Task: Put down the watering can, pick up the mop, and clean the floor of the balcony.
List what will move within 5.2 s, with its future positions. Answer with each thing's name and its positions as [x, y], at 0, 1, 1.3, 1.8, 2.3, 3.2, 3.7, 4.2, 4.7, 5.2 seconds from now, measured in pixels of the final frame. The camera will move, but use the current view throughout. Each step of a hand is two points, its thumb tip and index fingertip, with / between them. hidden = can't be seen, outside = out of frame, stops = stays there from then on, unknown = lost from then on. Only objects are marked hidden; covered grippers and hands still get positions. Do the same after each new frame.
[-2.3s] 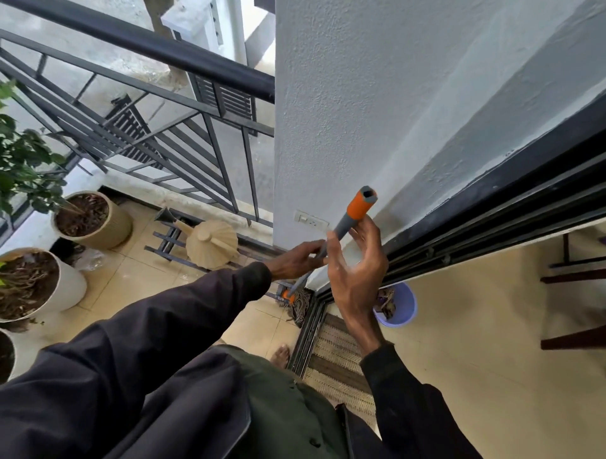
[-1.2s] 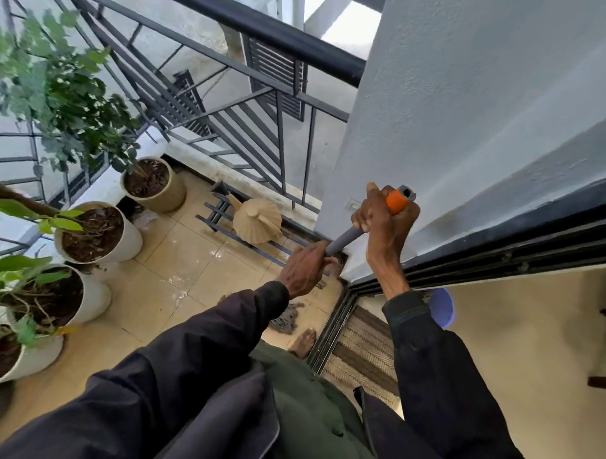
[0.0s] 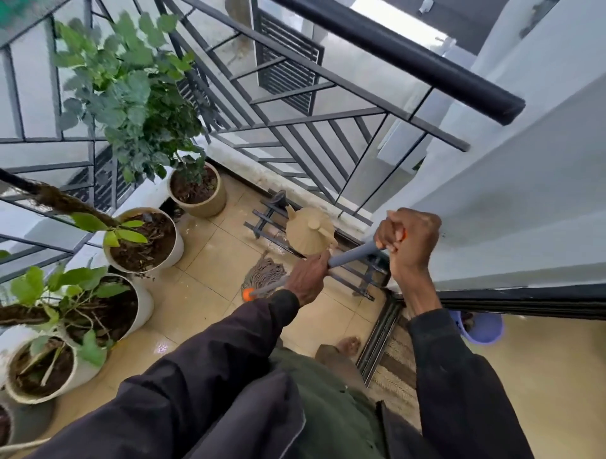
string mop with grey and orange handle: [327, 264] [265, 243] [252, 208] [245, 188] [242, 130] [253, 108] [229, 68] [232, 67] [223, 53] [216, 55]
left hand: [327, 268]/[326, 265] [268, 247]/[270, 242] [262, 211]/[265, 208] [252, 202]/[253, 194] [246, 162]/[245, 142] [264, 148]/[268, 135] [236, 108]/[243, 98] [247, 110]/[249, 98] [234, 102]/[240, 89] [230, 93]/[233, 88]
right hand: [387, 214]/[397, 234] [297, 196]/[304, 221] [285, 164]/[286, 187] [265, 128]/[272, 146] [245, 57]/[262, 73] [267, 18]/[270, 32] outside outside outside outside

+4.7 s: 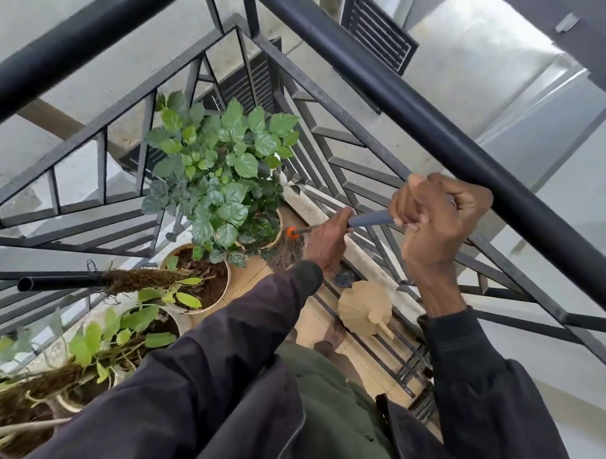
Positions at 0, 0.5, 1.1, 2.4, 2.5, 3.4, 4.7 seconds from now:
string mop with grey and orange handle: [350, 221] [338, 206] [362, 242] [368, 256] [367, 265] [375, 249] [327, 223]
left hand: [335, 229]/[348, 220] [333, 213]/[337, 210] [352, 247]/[360, 240] [355, 258]/[364, 253] [355, 269]/[364, 262] [361, 249]/[372, 246] [324, 224]/[333, 218]
right hand: [402, 174]/[412, 209] [381, 167]/[383, 198] [439, 186]/[453, 227] [456, 207]/[468, 248] [462, 219]/[476, 256] [444, 205]/[448, 245] [366, 192]/[362, 222]

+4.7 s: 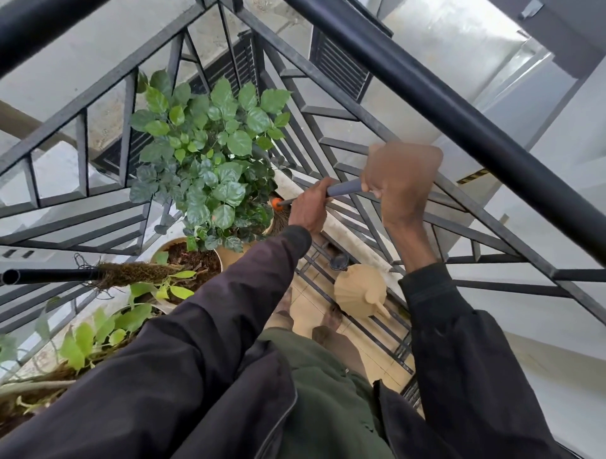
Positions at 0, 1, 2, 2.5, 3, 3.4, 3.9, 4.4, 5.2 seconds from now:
string mop with grey and orange handle: [329, 191] [322, 284] [231, 305] [235, 343] [227, 300] [254, 295] [258, 293] [212, 345] [210, 314]
left hand: [322, 198]/[331, 192] [318, 278]/[321, 267] [253, 284]/[248, 279] [259, 313]/[256, 304] [246, 280]/[245, 278] [278, 275]/[282, 265] [281, 275]/[278, 271] [236, 316]/[236, 308] [230, 289]/[239, 278]
right hand: [371, 148]/[372, 174] [375, 220]/[398, 247] [234, 281]/[248, 322] [237, 287]/[255, 327] [230, 290]/[235, 337] [234, 274]/[243, 323] [244, 285]/[257, 328] [196, 330]/[220, 362] [205, 324]/[204, 380]

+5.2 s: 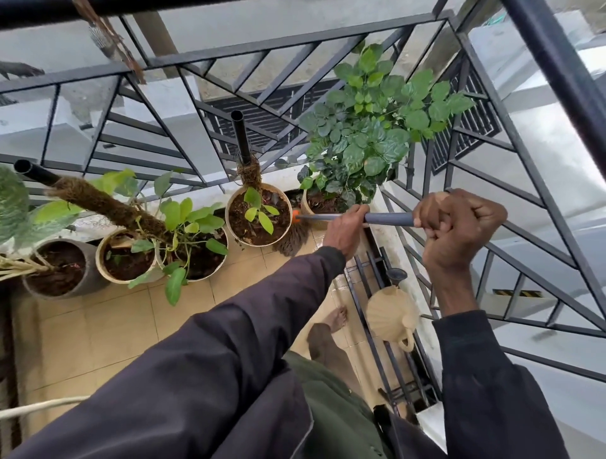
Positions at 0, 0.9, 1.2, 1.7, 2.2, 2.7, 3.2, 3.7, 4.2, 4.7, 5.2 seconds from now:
string mop with grey and orange handle: [362, 218] [288, 268] [281, 258] [256, 245] [249, 244] [239, 287] [256, 246] [246, 254] [234, 299] [252, 264] [249, 268]
left hand: [348, 224]/[361, 218] [285, 277]/[294, 265] [278, 270]/[290, 258] [256, 255]/[266, 243] [260, 246]/[262, 242] [252, 286]/[250, 275] [273, 250]/[275, 244] [259, 258]/[261, 250] [245, 296]/[246, 284] [259, 265]/[266, 255] [260, 265]/[265, 259]
right hand: [427, 193]/[437, 217] [344, 217]/[355, 238] [332, 219]/[341, 244] [275, 227]/[276, 251] [271, 212]/[270, 235] [260, 237]/[264, 260] [275, 215]/[276, 239] [266, 209]/[270, 234] [262, 251]/[271, 276] [275, 249]/[274, 275] [272, 256]/[271, 285]

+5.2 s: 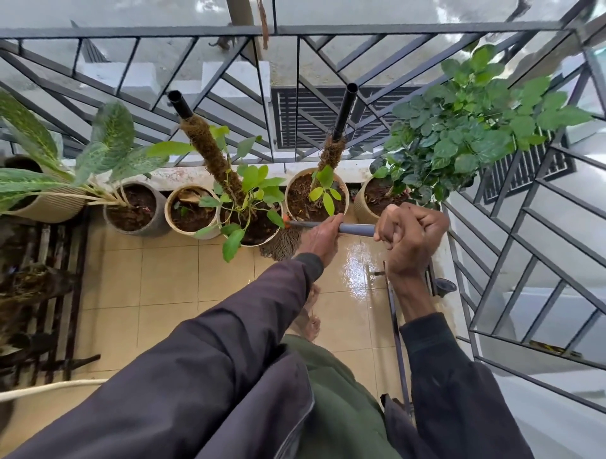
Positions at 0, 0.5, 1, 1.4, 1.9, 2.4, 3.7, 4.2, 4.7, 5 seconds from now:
string mop with grey and orange handle: [338, 228] [324, 263] [264, 297] [226, 265] [142, 270] [145, 253] [138, 260] [143, 264] [116, 283] [121, 256]
left hand: [334, 234]/[341, 229] [324, 263]/[328, 257] [269, 293]/[278, 281] [244, 269]/[253, 258] [189, 271]/[196, 260] [193, 256]/[192, 252] [179, 261]/[185, 252] [185, 259]/[186, 252] [160, 283]/[169, 270] [163, 258]/[175, 247]
right hand: [385, 211]/[389, 232] [380, 238]/[386, 267] [315, 278]/[325, 301] [242, 255]/[238, 285] [94, 282]/[66, 320] [106, 243]/[84, 272] [96, 254]/[70, 282] [129, 225]/[116, 249] [78, 244]/[68, 273] [85, 240]/[66, 270]

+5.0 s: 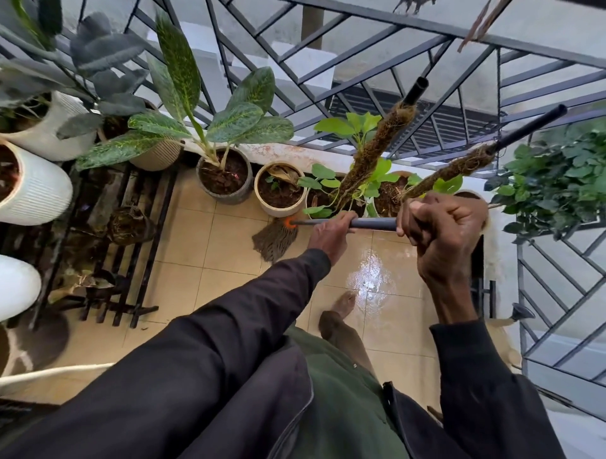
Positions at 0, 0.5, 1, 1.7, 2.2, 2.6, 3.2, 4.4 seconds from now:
string mop with grey and orange handle: [348, 223] [369, 214] [349, 219] [241, 175] [235, 172] [212, 198] [215, 189] [227, 207]
left hand: [337, 231]/[351, 224] [375, 224]/[370, 219] [348, 230]/[345, 219] [260, 195]/[265, 181] [252, 184]/[260, 181] [233, 211]/[234, 204] [243, 201]/[246, 197] [242, 222]/[250, 212]
right hand: [404, 206]/[421, 231] [430, 191]/[451, 211] [415, 174]/[436, 191] [245, 134]/[245, 156] [257, 122]/[254, 136] [237, 132]/[244, 149] [231, 125]/[230, 140] [251, 154]/[261, 172]

